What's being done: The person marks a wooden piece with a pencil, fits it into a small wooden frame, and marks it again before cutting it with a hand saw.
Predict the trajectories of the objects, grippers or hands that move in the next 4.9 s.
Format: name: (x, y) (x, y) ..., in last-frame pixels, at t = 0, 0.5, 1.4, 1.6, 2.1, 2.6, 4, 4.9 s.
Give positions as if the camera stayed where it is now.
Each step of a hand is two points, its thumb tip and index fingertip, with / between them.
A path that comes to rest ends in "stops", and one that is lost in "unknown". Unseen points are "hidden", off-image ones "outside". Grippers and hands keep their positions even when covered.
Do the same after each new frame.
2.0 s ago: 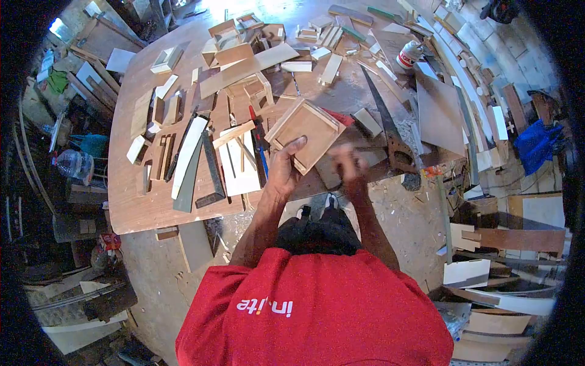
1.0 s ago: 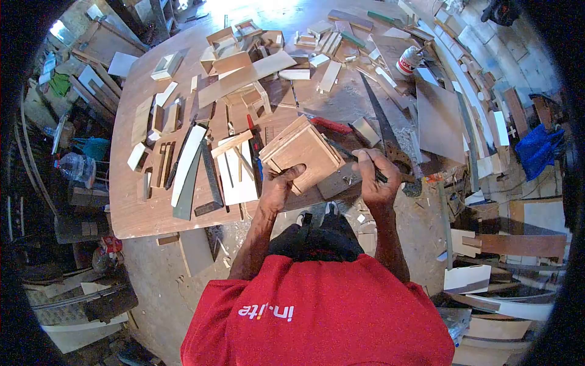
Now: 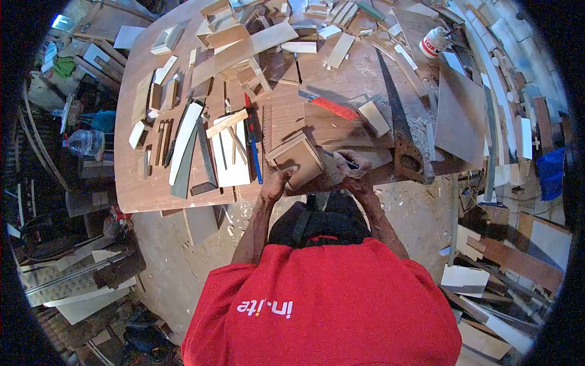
small wooden box frame: (296, 161) (294, 145) (295, 144) (295, 143) (295, 145) (294, 144) (294, 144) (298, 129)
dark pencil: (346, 160) (342, 143) (350, 159) (341, 145) (334, 141) (334, 172) (343, 169) (334, 143)
left hand: (294, 167)/(294, 160) (293, 151)/(289, 141) (293, 151)/(289, 142) (293, 150)/(290, 141) (293, 150)/(289, 139) (293, 149)/(290, 140) (291, 149)/(290, 141) (295, 137)/(298, 130)
right hand: (338, 155)/(339, 152) (335, 139)/(334, 140) (346, 155)/(346, 153) (338, 143)/(337, 141) (330, 141)/(330, 139) (332, 173)/(333, 166) (343, 171)/(343, 167) (313, 137)/(312, 137)

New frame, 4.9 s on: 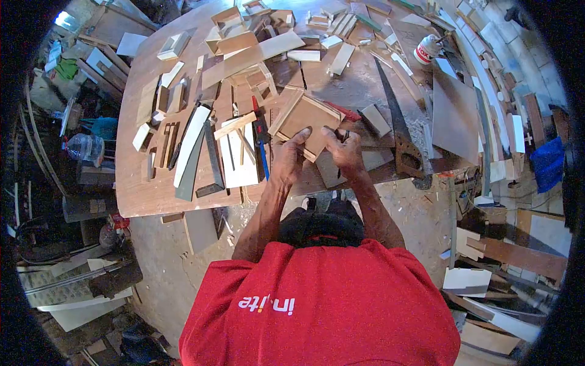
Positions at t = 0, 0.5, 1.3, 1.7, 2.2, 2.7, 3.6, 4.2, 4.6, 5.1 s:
small wooden box frame: (309, 125) (316, 126) (305, 129) (296, 124) (292, 124) (285, 123) (274, 124) (270, 124) (273, 125) (291, 134)
small rectangular plywood panel: (283, 110) (294, 109) (276, 121) (265, 119) (261, 118) (255, 120) (245, 121) (240, 122) (245, 121) (257, 119)
dark pencil: (342, 139) (347, 155) (353, 178) (361, 167) (341, 165) (337, 172) (311, 180) (317, 177) (319, 171) (367, 152)
left hand: (308, 131)/(309, 126) (301, 156)/(312, 139) (311, 148)/(311, 141) (305, 143)/(300, 131) (300, 145)/(297, 131) (294, 143)/(295, 136) (287, 142)/(288, 142) (283, 139)/(283, 135) (284, 141)/(285, 138) (292, 161)/(290, 141)
right hand: (323, 133)/(321, 134) (335, 132)/(333, 136) (380, 137)/(362, 144) (382, 160)/(364, 165) (336, 161)/(335, 165) (333, 166)/(333, 163) (306, 176)/(306, 171) (310, 170)/(311, 169) (312, 164)/(312, 162) (361, 140)/(361, 137)

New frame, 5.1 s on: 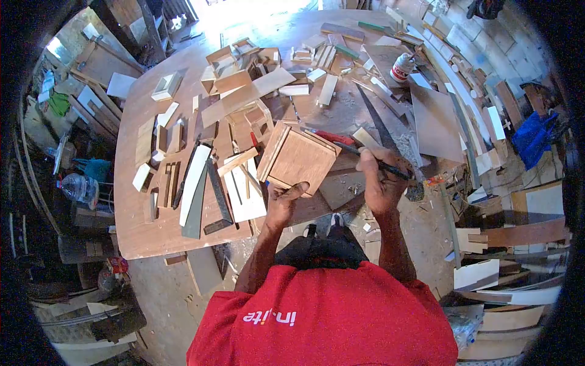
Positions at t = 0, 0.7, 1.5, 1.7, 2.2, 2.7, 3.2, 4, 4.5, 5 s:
small wooden box frame: (301, 160) (310, 164) (316, 158) (310, 157) (303, 156) (303, 160) (297, 167) (274, 178) (277, 179) (286, 178)
small rectangular plywood panel: (270, 149) (283, 151) (287, 147) (279, 146) (271, 144) (273, 147) (273, 152) (335, 159) (345, 157) (348, 166)
dark pencil: (373, 162) (364, 154) (377, 157) (377, 158) (373, 167) (362, 165) (353, 163) (377, 159) (383, 159) (384, 157)
left hand: (306, 183)/(300, 166) (315, 191)/(307, 174) (320, 188)/(310, 165) (316, 186)/(307, 166) (307, 181)/(298, 162) (304, 184)/(300, 167) (299, 190)/(294, 173) (270, 190)/(271, 181) (278, 190)/(275, 184) (284, 188)/(286, 198)
right hand: (366, 153)/(366, 151) (353, 148)/(352, 144) (366, 152)/(366, 146) (367, 153)/(367, 149) (364, 160)/(365, 157) (369, 150)/(361, 158) (338, 154)/(335, 168) (366, 153)/(363, 161) (374, 153)/(371, 158) (372, 151)/(369, 158)

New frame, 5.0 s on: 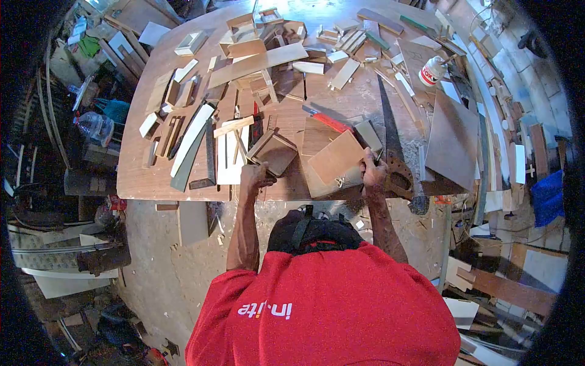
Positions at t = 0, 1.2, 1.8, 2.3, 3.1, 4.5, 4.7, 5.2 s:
small rectangular plywood panel: (336, 156) (311, 165) (255, 181) (203, 190) (197, 183) (309, 200) (300, 203) (284, 187)
dark pencil: (378, 157) (345, 169) (282, 150) (223, 172) hidden hidden hidden hidden
red utility knife: (326, 120) (326, 120) (326, 120) (326, 120) (326, 120) (326, 120) (325, 116) (292, 127)
left hand: (268, 163)/(269, 172) (305, 167)/(305, 160) (249, 181)/(250, 175) (196, 187)/(199, 185) (192, 179)/(195, 180) (304, 186)/(305, 188) (294, 190)/(295, 192) (276, 173)/(280, 178)
right hand: (367, 148)/(363, 154) (343, 154)/(341, 159) (277, 150)/(276, 156) (214, 159)/(222, 160) (208, 155)/(215, 153) (347, 143)/(351, 128) (338, 130)/(343, 122) (301, 131)/(304, 136)

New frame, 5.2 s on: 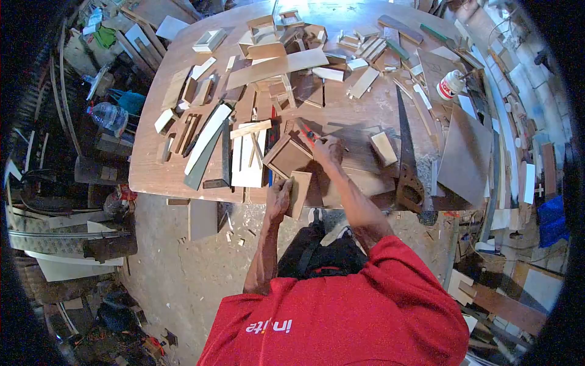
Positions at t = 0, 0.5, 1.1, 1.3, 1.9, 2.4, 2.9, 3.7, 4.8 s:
small rectangular plywood panel: (298, 194) (309, 186) (333, 164) (326, 148) (404, 147) (408, 133) (343, 200) (301, 223) (342, 202)
sanding block: (384, 148) (381, 142) (387, 149) (388, 148) (433, 148) (456, 165) (485, 172) (385, 146) (425, 147)
dark brown plywood sheet: (355, 151) (355, 151) (355, 151) (360, 146) (412, 144) (435, 145) (468, 169) stops
light tan board: (360, 183) (360, 183) (360, 183) (360, 183) (360, 183) (360, 183) (360, 183) (354, 164) (347, 166)
left hand: (291, 180)/(294, 184) (306, 168)/(308, 171) (329, 149)/(318, 145) (322, 138)/(324, 139) (407, 111)/(398, 110) (413, 113)/(406, 111) (340, 184)/(334, 187) (295, 212)/(296, 218) (334, 187)/(330, 183)
right hand: (318, 139)/(321, 143) (362, 149)/(377, 140) (380, 157)/(396, 150) (384, 157)/(399, 153) (434, 168)/(455, 153) (453, 172)/(467, 169) (480, 172)/(492, 178) (382, 158)/(391, 145) (418, 155)/(433, 148)

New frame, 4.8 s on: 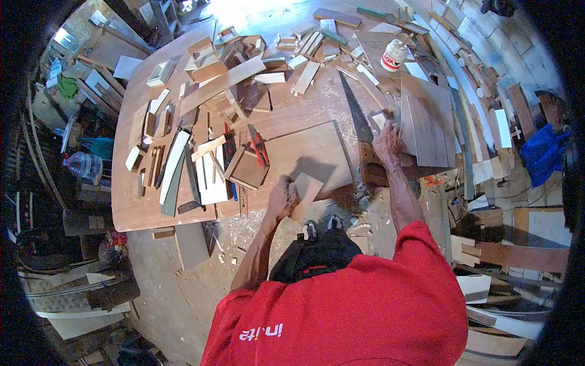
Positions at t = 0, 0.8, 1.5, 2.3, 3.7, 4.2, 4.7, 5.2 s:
small rectangular plywood panel: (305, 195) (323, 164) (336, 172) (327, 165) (316, 164) stops
hand saw with wooden handle: (360, 128) (362, 131) (366, 186) (377, 213) (370, 210) (373, 208) (372, 213) (372, 217)
left hand: (293, 182)/(290, 180) (328, 173)/(322, 153) (350, 186)/(342, 164) (350, 192)/(348, 174) (341, 161)/(339, 146) (345, 154)/(339, 146) stops
right hand: (373, 132)/(387, 121) (369, 181)/(372, 168) (374, 233)/(376, 236) (384, 265)/(386, 268) (381, 264)/(390, 252) (384, 265)/(391, 253) (380, 267)/(390, 254) (378, 269)/(389, 256)

